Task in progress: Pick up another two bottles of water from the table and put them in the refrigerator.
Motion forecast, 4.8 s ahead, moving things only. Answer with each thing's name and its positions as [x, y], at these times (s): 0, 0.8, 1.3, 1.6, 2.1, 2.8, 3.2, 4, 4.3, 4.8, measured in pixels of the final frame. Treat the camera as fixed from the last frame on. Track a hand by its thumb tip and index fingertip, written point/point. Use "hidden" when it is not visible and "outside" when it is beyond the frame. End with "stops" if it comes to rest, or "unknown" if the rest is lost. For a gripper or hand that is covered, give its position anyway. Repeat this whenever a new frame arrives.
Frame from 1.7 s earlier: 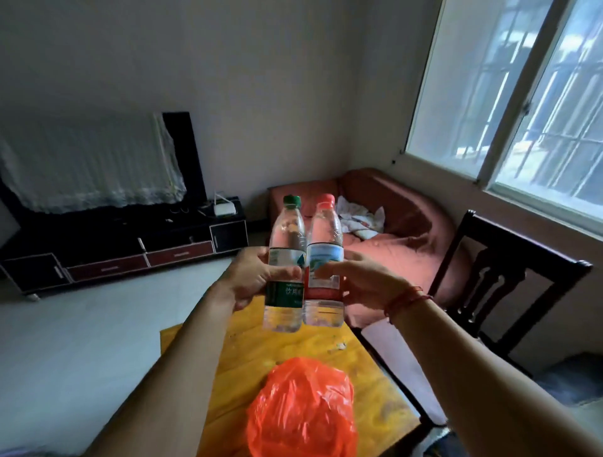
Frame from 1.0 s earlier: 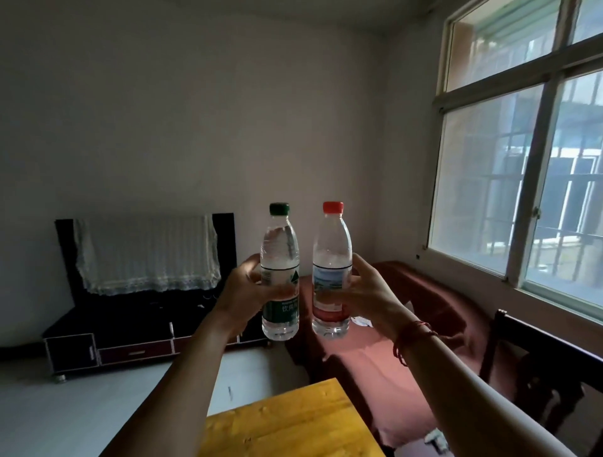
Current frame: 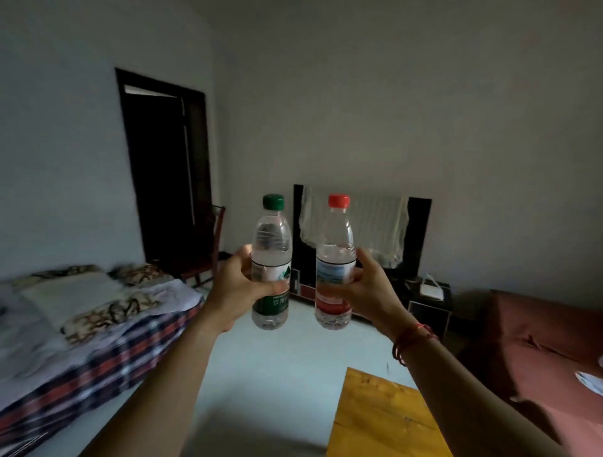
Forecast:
water bottle with green cap: [271, 264] outside hidden hidden hidden hidden hidden hidden hidden hidden
water bottle with red cap: [335, 264] outside outside hidden hidden hidden hidden hidden hidden hidden
left hand: [286, 288]/[272, 259] outside unknown
right hand: [319, 293]/[334, 257] outside unknown

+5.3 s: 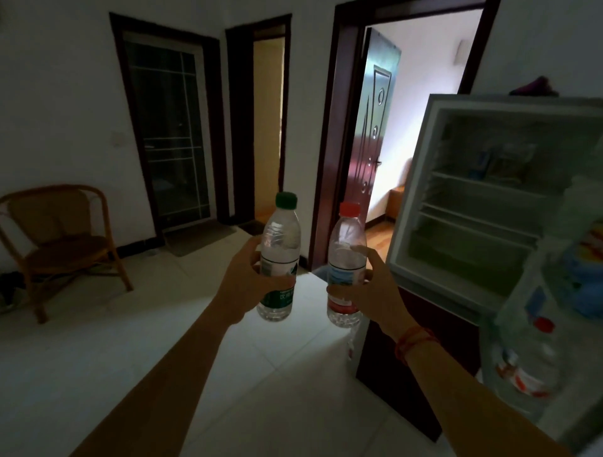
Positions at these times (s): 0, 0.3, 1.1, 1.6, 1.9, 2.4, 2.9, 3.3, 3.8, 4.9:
water bottle with green cap: [280, 258] [298, 229] [389, 197] [444, 213] [473, 233] [496, 251] [516, 280] [520, 306] [519, 308] [517, 301]
water bottle with red cap: [347, 265] [347, 238] [418, 213] [469, 233] [491, 252] [509, 275] [523, 307] [524, 326] [524, 329] [509, 306]
left hand: [293, 276]/[279, 242] [307, 243]/[299, 221] [391, 208]/[391, 192] [440, 223]/[450, 210] [464, 243]/[482, 231] [483, 260]/[507, 249] [503, 290]/[530, 281] [503, 315]/[533, 307] [503, 319]/[530, 308] [488, 270]/[508, 261]
right hand: [328, 287]/[348, 248] [331, 252]/[350, 227] [405, 221]/[421, 209] [450, 237]/[476, 232] [469, 254]/[500, 254] [486, 273]/[524, 279] [501, 300]/[538, 309] [498, 319]/[533, 331] [503, 321]/[530, 333] [487, 280]/[525, 296]

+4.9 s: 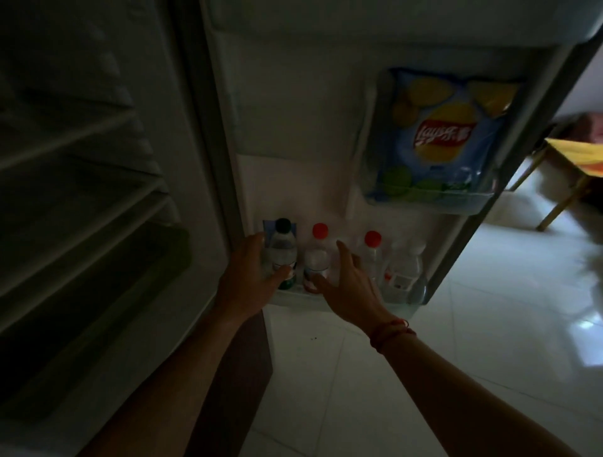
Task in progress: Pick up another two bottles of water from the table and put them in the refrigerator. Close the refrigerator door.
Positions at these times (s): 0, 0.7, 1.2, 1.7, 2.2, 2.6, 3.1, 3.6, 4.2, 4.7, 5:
dark red refrigerator door: [363, 122] [363, 122] [363, 122] [363, 122] [363, 122] [363, 122] [363, 122] [368, 132] [354, 121] [367, 137] [387, 156]
left hand: [289, 266]/[266, 233] [284, 287]/[250, 233] [345, 274]/[314, 222] [461, 263]/[415, 204] [473, 261]/[425, 208] [525, 263]/[471, 210] [593, 256]/[555, 194] outside/[596, 142] [546, 168]/[533, 131] [594, 196]/[571, 164] outside
right hand: [310, 273]/[339, 240] [339, 282]/[362, 226] [397, 278]/[427, 226] [496, 270]/[536, 220] [520, 257]/[546, 207] [559, 251]/[570, 196] [562, 238]/[585, 184] [533, 206]/[538, 175] [506, 188]/[513, 161] [535, 229]/[537, 196] [565, 304]/[545, 252]

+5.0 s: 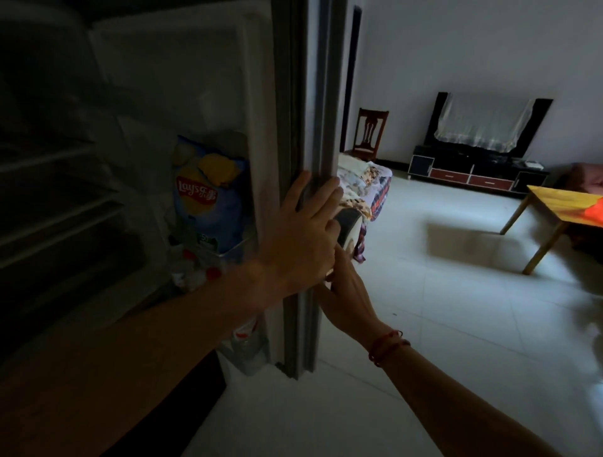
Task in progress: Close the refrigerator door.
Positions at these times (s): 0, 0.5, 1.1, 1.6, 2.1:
dark red refrigerator door: [221, 174] [143, 211] [55, 194] [51, 174] [59, 171]
left hand: [339, 244]/[327, 228] [186, 305]/[156, 247] outside outside outside
right hand: [302, 271]/[316, 242] [168, 347]/[192, 273] outside outside outside

